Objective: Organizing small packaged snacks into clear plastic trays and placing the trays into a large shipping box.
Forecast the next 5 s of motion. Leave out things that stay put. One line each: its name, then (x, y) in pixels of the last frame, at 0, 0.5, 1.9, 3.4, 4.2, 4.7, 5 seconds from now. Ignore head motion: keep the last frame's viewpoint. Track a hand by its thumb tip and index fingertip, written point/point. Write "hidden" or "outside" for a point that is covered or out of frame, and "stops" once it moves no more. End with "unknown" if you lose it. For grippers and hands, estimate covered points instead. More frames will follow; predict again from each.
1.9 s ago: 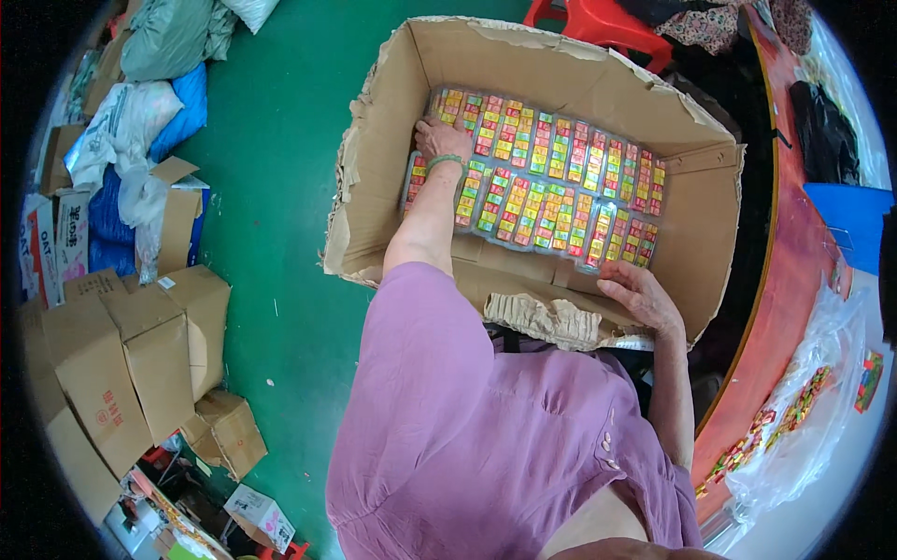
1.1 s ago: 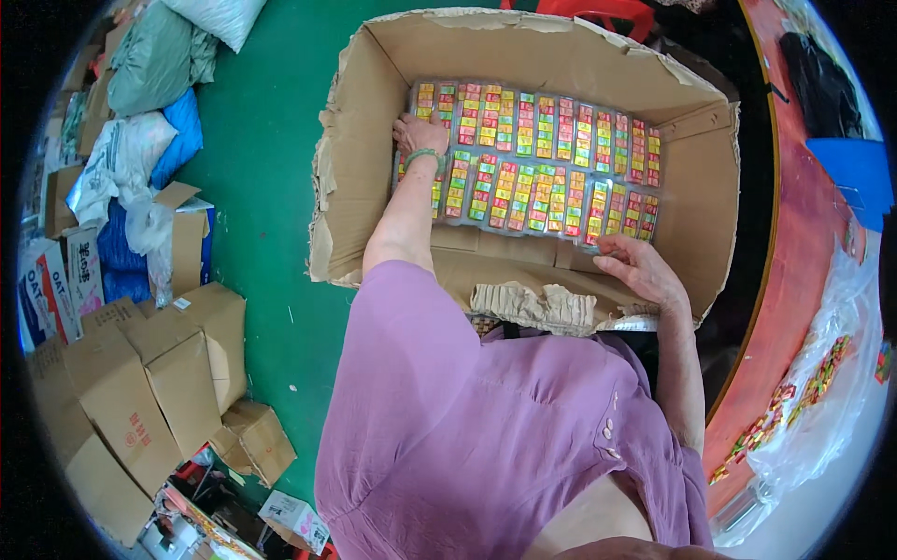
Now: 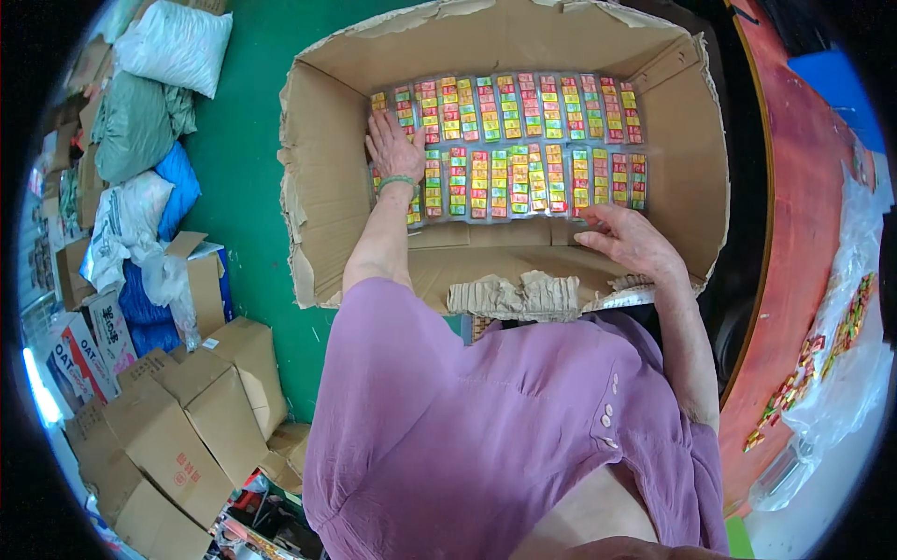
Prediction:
narrow clear plastic tray: hidden hidden (647, 540) (646, 542) (668, 502) (702, 474) (692, 475)
narrow clear plastic tray: hidden hidden (661, 535) (653, 537) (678, 498) (709, 464) (700, 466)
stack of clear plastic trays: hidden hidden (677, 533) (669, 533) (695, 510) (736, 473) (730, 471)
left hand: (422, 128)/(383, 111) (427, 119)/(404, 106) (759, 310)/(793, 287) (758, 384)/(782, 368) (701, 458)/(723, 471) (722, 424)/(748, 434) (742, 395)/(765, 409)
right hand: (579, 238)/(585, 217) (545, 211)/(550, 199) (774, 453)/(783, 463) (686, 524)/(690, 523) (688, 489)/(696, 500) (728, 466)/(734, 465) (701, 489)/(710, 492)

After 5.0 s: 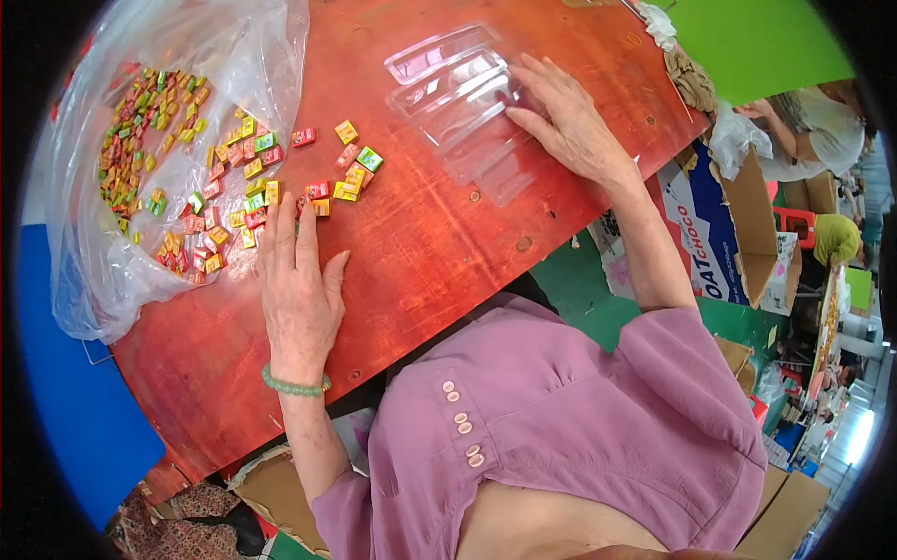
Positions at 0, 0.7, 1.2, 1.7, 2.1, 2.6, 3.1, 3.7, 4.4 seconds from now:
large clear plastic bag of snacks: (165, 147) (165, 147) (155, 147) (183, 151) (147, 151) (133, 166) (113, 181) (165, 201) (168, 214)
narrow clear plastic tray: (498, 176) (498, 154) stops
narrow clear plastic tray: (479, 148) (500, 123) stops
stack of clear plastic trays: (448, 81) (466, 70) stops
left hand: (335, 257)/(309, 203) (210, 207)/(187, 207) (140, 202)/(99, 207) (91, 210)/(86, 208) unknown
right hand: (515, 107)/(512, 66) (249, 175)/(241, 137) (179, 114)/(181, 73) (167, 62)/(179, 44) unknown

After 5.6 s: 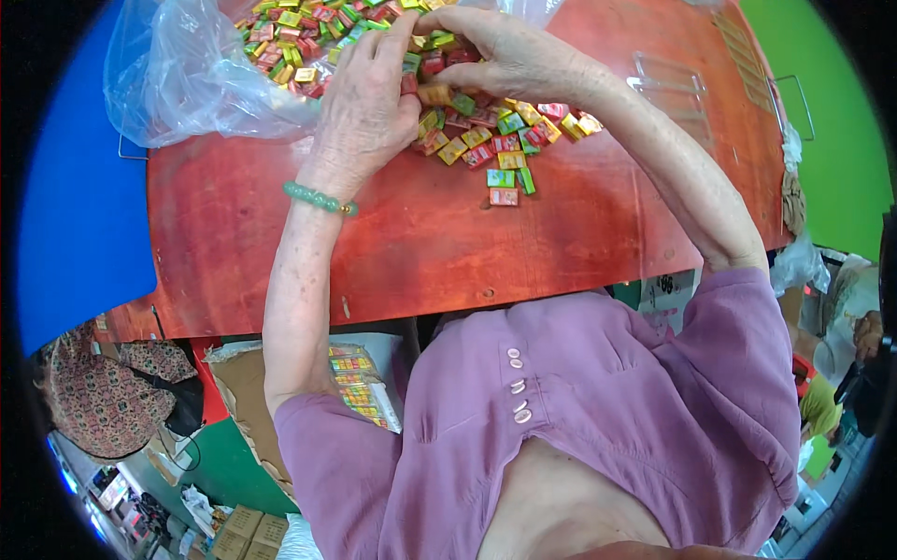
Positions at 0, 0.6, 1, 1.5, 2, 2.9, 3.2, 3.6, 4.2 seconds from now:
small green snack packet: hidden (530, 197) (508, 221) (525, 257) (525, 257) (507, 255) (506, 255) (502, 257) (505, 271)
small yellow snack packet: hidden hidden hidden (533, 201) (529, 236) stops
small red snack packet: hidden hidden hidden hidden hidden hidden hidden (528, 210) (542, 225)
left hand: (408, 87)/(416, 18) (450, 179)/(447, 132) (454, 207)/(447, 159) (501, 207)/(464, 151) (501, 253)/(492, 223) (496, 261)/(502, 241) (497, 265)/(500, 243) (493, 265)/(496, 240) (526, 279)/(488, 257)
right hand: (429, 80)/(410, 34) (511, 172)/(480, 118) (504, 202)/(481, 157) (530, 211)/(529, 168) (565, 210)/(570, 194) (544, 259)/(540, 213) (551, 226)/(528, 199) (550, 228)/(539, 212) (550, 224)/(533, 214)

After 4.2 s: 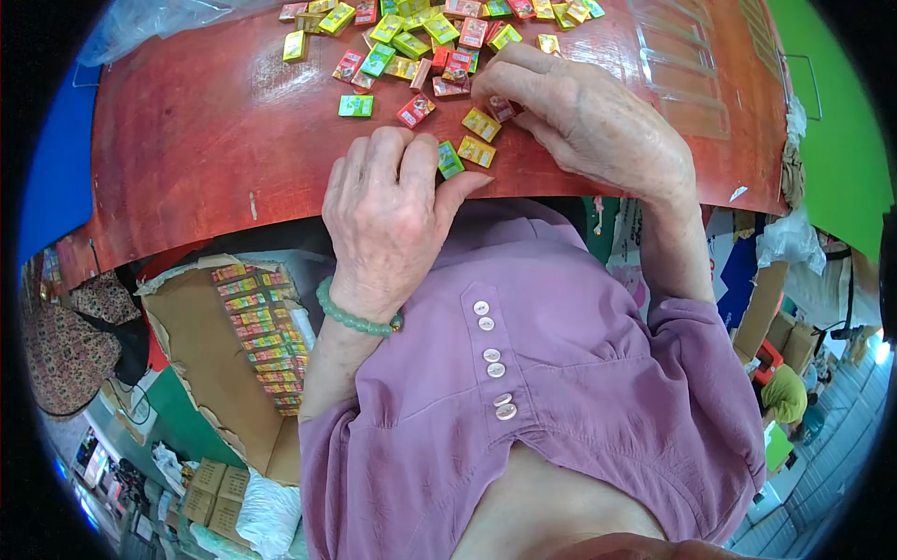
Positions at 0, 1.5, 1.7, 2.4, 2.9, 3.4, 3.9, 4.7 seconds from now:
small green snack packet: (448, 160) (425, 169) (425, 166) (425, 156) (430, 154) (429, 152) (430, 152) hidden
small yellow snack packet: (476, 151) (440, 162) (443, 166) hidden hidden hidden hidden (452, 161)
small yellow snack packet: (481, 125) hidden (470, 163) (475, 153) stops
small red snack packet: (500, 106) (531, 104) (531, 104) (531, 104) (531, 104) (531, 104) (529, 104) (522, 150)
small green snack packet: hidden (543, 81) (543, 81) (543, 81) (551, 101) (560, 114) (559, 114) (540, 151)
small red snack packet: hidden (550, 67) (550, 67) (569, 76) (574, 98) (584, 108) (582, 109) hidden
left hand: (477, 177)/(428, 143) (433, 183)/(436, 134) (445, 181)/(451, 127) (478, 175)/(472, 130) (483, 175)/(474, 132) (482, 174)/(476, 132) (484, 176)/(476, 133) (466, 187)/(471, 125)
right hand: (512, 110)/(490, 94) (484, 194)/(472, 155) (502, 182)/(488, 144) (573, 90)/(561, 52) (564, 119)/(557, 82) (576, 132)/(563, 72) (578, 139)/(554, 83) (525, 175)/(525, 130)

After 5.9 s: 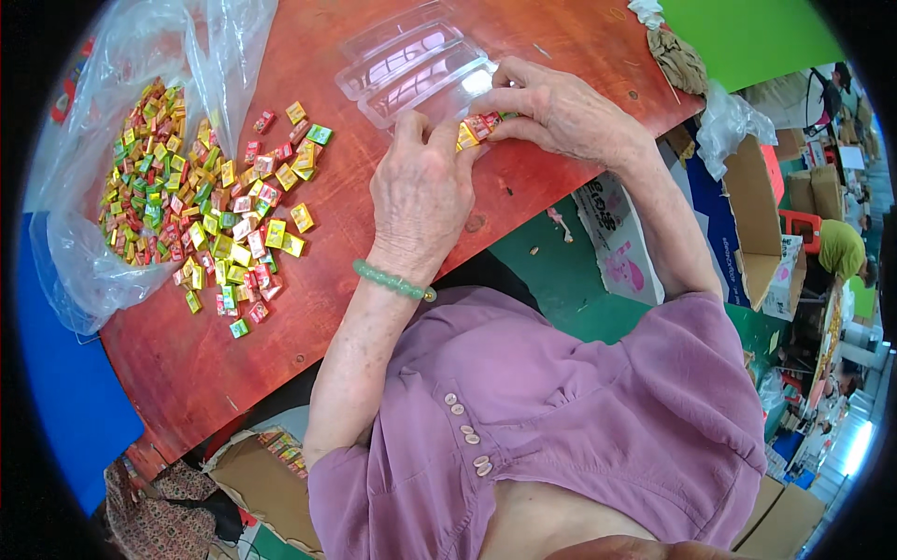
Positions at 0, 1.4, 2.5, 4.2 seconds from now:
narrow clear plastic tray: (469, 140) (469, 140) (466, 135) (368, 294)
narrow clear plastic tray: (448, 105) (448, 105) (448, 105) (363, 178)
small yellow snack packet: (469, 133) (461, 140) (475, 125) (362, 300)
small pink snack packet: (478, 127) (473, 129) (490, 119) (374, 291)
small red snack packet: (489, 122) (485, 120) hidden (385, 283)
small green snack packet: (505, 116) (498, 110) hidden (400, 272)
small red snack packet: hidden (511, 101) hidden (410, 264)
left hand: (471, 152)/(454, 128) (452, 170)/(437, 136) (444, 173)/(438, 141) (381, 315)/(348, 274)
right hand: (494, 134)/(477, 105) (517, 115)/(516, 91) (469, 137)/(478, 97) (444, 228)/(425, 170)

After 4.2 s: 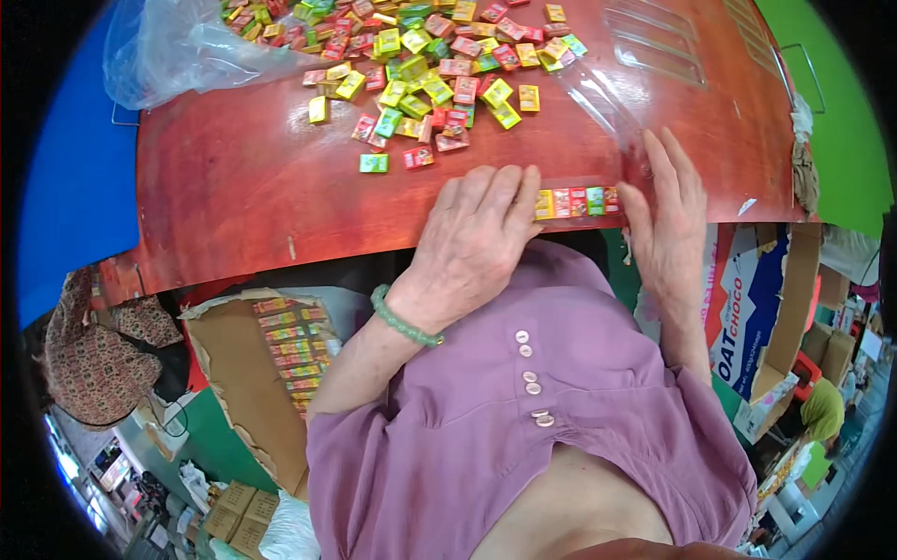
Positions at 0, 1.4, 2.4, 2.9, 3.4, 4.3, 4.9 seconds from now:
narrow clear plastic tray: (554, 203) (238, 207) stops
narrow clear plastic tray: (605, 105) (631, 121) stops
small yellow snack packet: (544, 204) (236, 222) stops
small pink snack packet: (562, 203) (237, 206) stops
small red snack packet: (577, 202) (238, 191) stops
small green snack packet: (596, 200) (239, 176) stops
small red snack packet: (611, 199) (241, 160) stops
row of small colorful snack packets: hidden (480, 165) (480, 183) (482, 184) (481, 185) (492, 192) (488, 194)
left hand: (532, 230)/(533, 174) (445, 195)/(455, 152) (431, 205)/(409, 186) (459, 213)/(427, 172) (477, 203)/(453, 162) (469, 210)/(458, 174) (464, 220)/(465, 181)
right hand: (626, 187)/(646, 134) (516, 148)/(510, 115) (547, 181)/(572, 139) (547, 189)/(545, 157) (526, 183)/(517, 144) (516, 214)/(511, 168) (504, 207)/(500, 173)

